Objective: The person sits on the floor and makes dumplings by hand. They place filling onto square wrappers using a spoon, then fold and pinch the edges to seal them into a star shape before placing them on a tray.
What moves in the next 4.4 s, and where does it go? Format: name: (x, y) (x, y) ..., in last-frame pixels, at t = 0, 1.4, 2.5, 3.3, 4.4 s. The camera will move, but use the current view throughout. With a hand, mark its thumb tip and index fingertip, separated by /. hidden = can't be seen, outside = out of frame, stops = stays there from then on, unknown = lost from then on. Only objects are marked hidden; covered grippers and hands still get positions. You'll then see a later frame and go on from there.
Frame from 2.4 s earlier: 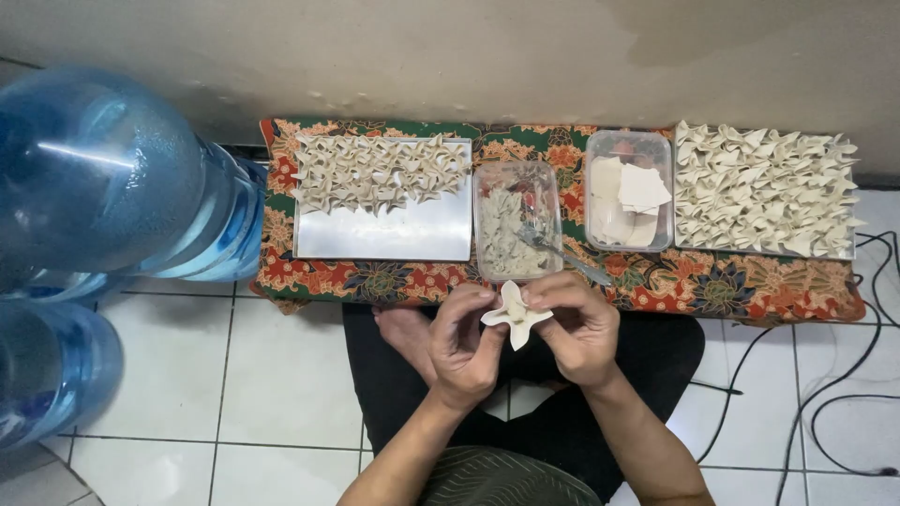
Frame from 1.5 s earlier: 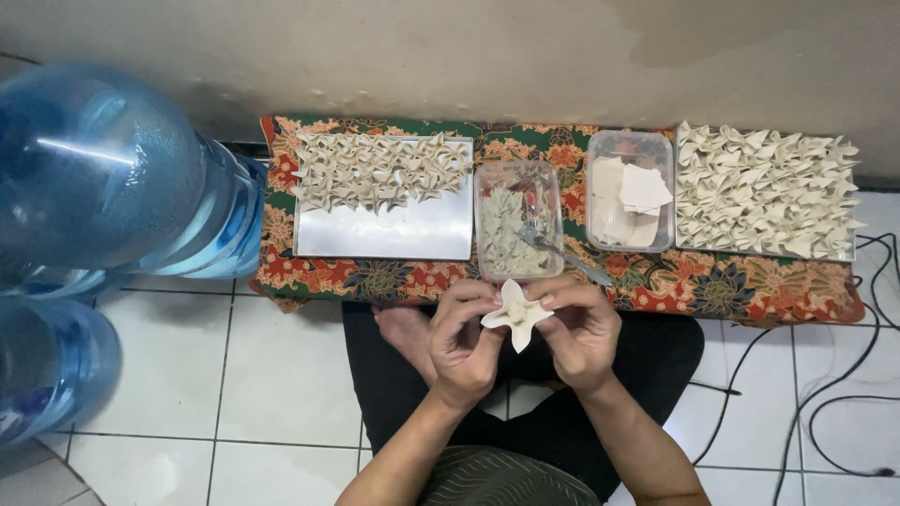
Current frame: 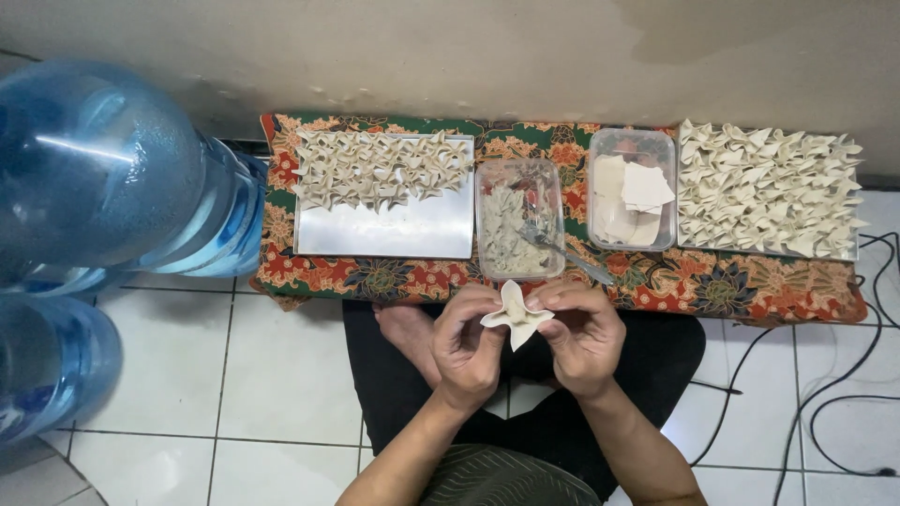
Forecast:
star-shaped dumpling: (517, 316) (514, 320) (520, 324) (517, 330) (518, 336)
left hand: (508, 317)/(505, 308) (511, 323)/(507, 313) (517, 333)/(508, 318) (512, 332)/(505, 325) (517, 335)/(509, 327)
right hand: (544, 322)/(550, 306) (524, 320)/(532, 306) (532, 319)/(545, 296) (526, 328)/(538, 305) (526, 334)/(534, 321)

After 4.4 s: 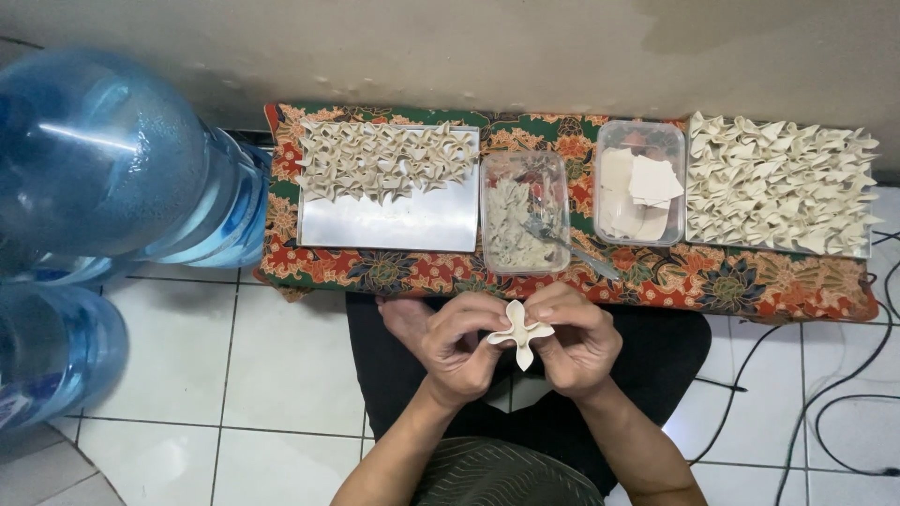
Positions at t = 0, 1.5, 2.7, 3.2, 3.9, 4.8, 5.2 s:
right hand: (528, 331)/(536, 319) (520, 325)/(534, 329) (529, 326)/(542, 325) (529, 334)/(552, 313) (534, 327)/(556, 313) (528, 329)/(547, 319) (522, 328)/(541, 320)

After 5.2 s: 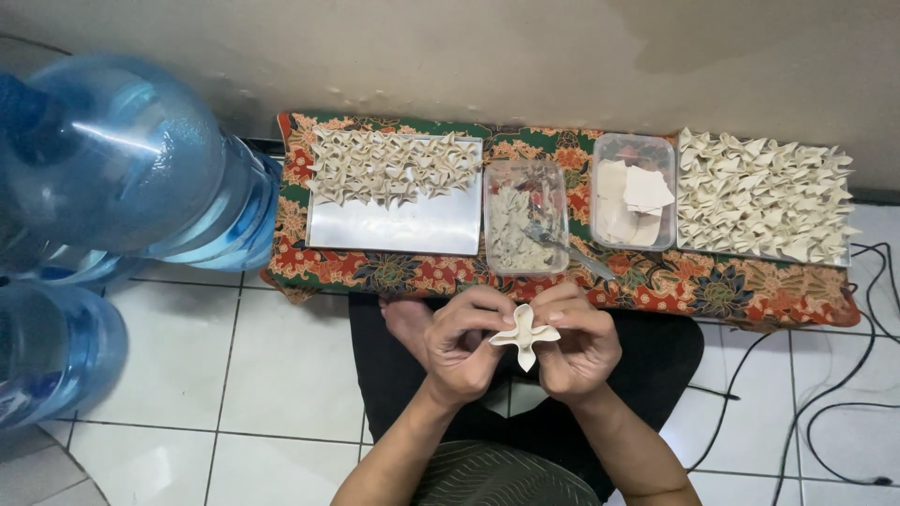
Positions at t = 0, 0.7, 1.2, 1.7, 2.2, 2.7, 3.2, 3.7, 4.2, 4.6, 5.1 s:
star-shaped dumpling: (525, 336) (523, 326) (537, 297) (538, 297) (533, 300) (531, 302) (527, 304) (529, 315) (532, 319) (527, 322) (528, 328)
left hand: (516, 328)/(515, 328) (519, 324)/(515, 314) (538, 333)/(519, 279) (545, 335)/(508, 304) (538, 327)/(529, 305) (521, 303)/(516, 291) (525, 304)/(522, 296) (524, 311)/(522, 304) (525, 314)/(523, 309) (520, 313)/(520, 308) (521, 316)/(522, 316)
right hand: (529, 326)/(548, 319) (528, 316)/(543, 311) (542, 293)/(556, 296) (542, 293)/(558, 299) (537, 298)/(554, 302) (539, 299)/(556, 302) (533, 303)/(551, 303) (534, 309)/(553, 310) (537, 311)/(559, 317) (531, 315)/(558, 317) (534, 319)/(560, 320)

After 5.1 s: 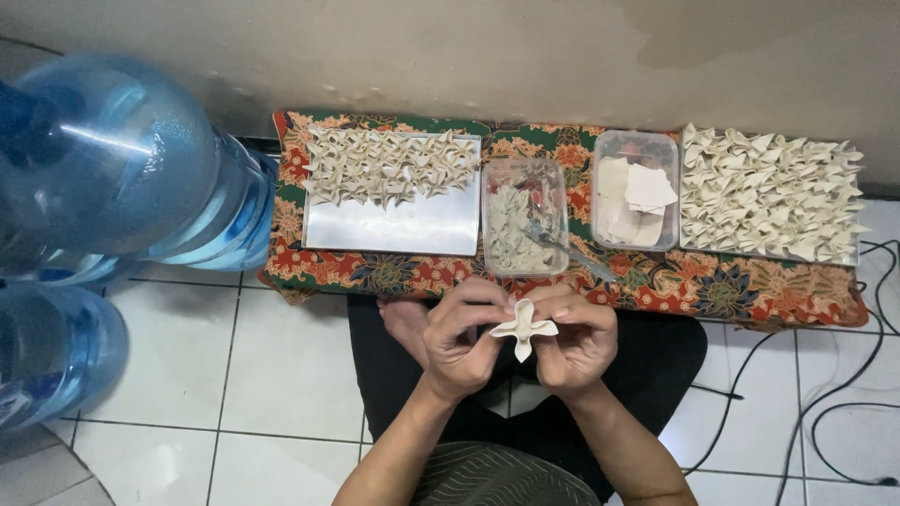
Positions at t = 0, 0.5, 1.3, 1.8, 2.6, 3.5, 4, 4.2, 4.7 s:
star-shaped dumpling: (523, 329) (520, 320) (463, 268) (422, 209) (416, 201) (419, 198) stops
left hand: (516, 318)/(516, 318) (516, 314)/(512, 309) (443, 272)/(447, 254) (413, 231)/(412, 220) (410, 226)/(409, 217) (420, 235)/(418, 226) (426, 244)/(425, 237) (432, 243)/(433, 235) (439, 233)/(428, 213)
right hand: (530, 320)/(556, 321) (528, 311)/(547, 314) (475, 256)/(466, 253) (439, 202)/(436, 203) (443, 195)/(438, 197) (437, 198)/(436, 197) (454, 195)/(446, 183) (488, 205)/(476, 194) (579, 248)/(573, 239)

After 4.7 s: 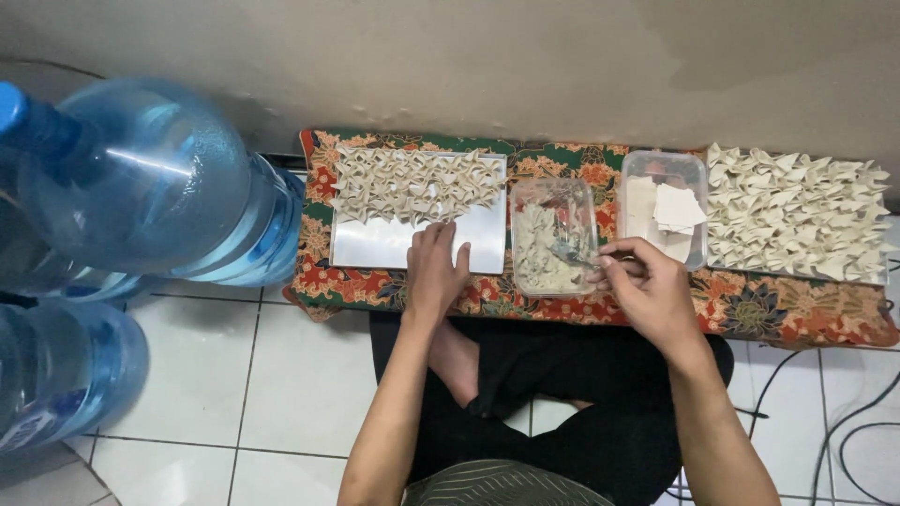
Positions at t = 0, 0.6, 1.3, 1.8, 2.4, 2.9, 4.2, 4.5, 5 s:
square dumpling wrapper: (678, 207) (678, 207) (672, 203) (676, 208) (559, 278) (510, 268) (525, 268) stops
metal fork: (586, 261) (586, 261) (586, 261) (586, 261) (586, 261) (609, 273) (603, 213) (603, 215) (611, 220)
left hand: (466, 246)/(455, 226) (465, 254)/(449, 227) (535, 261)/(538, 248) (554, 273)/(559, 260) (544, 280)/(555, 261) (506, 264)/(517, 246) (521, 267)/(538, 254) stops
right hand: (608, 263)/(602, 254) (628, 279)/(624, 269) (656, 221)/(675, 196) (689, 212)/(689, 212) (580, 312)/(582, 297) (625, 297)/(622, 279) (625, 218)/(608, 216) (624, 214)/(607, 215) (631, 219)/(613, 219)

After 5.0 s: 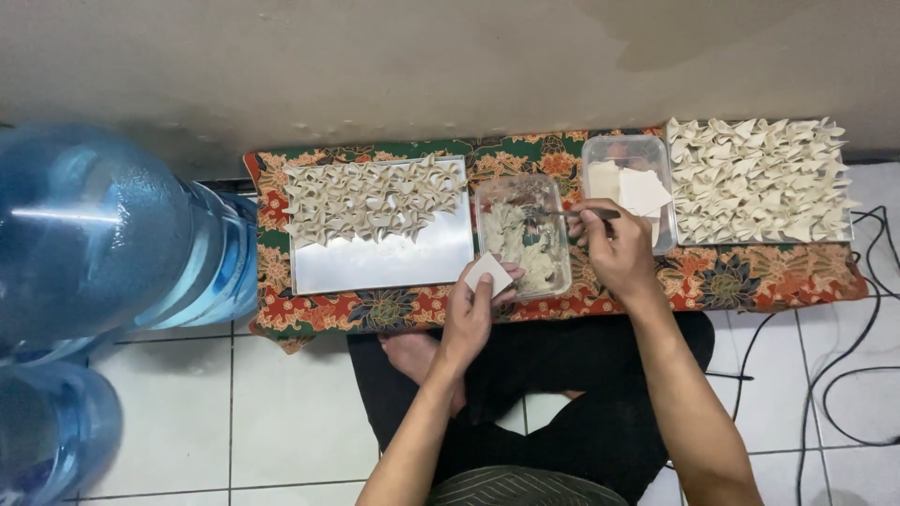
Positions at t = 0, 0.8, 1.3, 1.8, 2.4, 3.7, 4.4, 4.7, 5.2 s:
square dumpling wrapper: (488, 275) (488, 275) (488, 273) (486, 269) (506, 273) (508, 287) (502, 285) (498, 283) (508, 286)
metal fork: (570, 214) (571, 213) (591, 218) (615, 226) (627, 267) (653, 311) (630, 332) (625, 345) (636, 351)
dollop of filling: hidden hidden (520, 220) (534, 221) (531, 268) (511, 288) (510, 285) (503, 286) (512, 292)
left hand: (485, 274)/(499, 256) (485, 274)/(499, 254) (484, 273)/(497, 251) (478, 270)/(489, 249) (490, 278)/(504, 262) (487, 292)/(518, 268) (482, 292)/(508, 262) (479, 294)/(503, 256) (490, 296)/(510, 305)
right hand: (589, 210)/(571, 212) (588, 206)/(572, 210) (619, 208)/(603, 209) (650, 220)/(636, 218) (679, 246)/(662, 244) (689, 301)/(671, 288) (658, 337)/(650, 327) (647, 344)/(634, 330) (649, 357)/(643, 344)

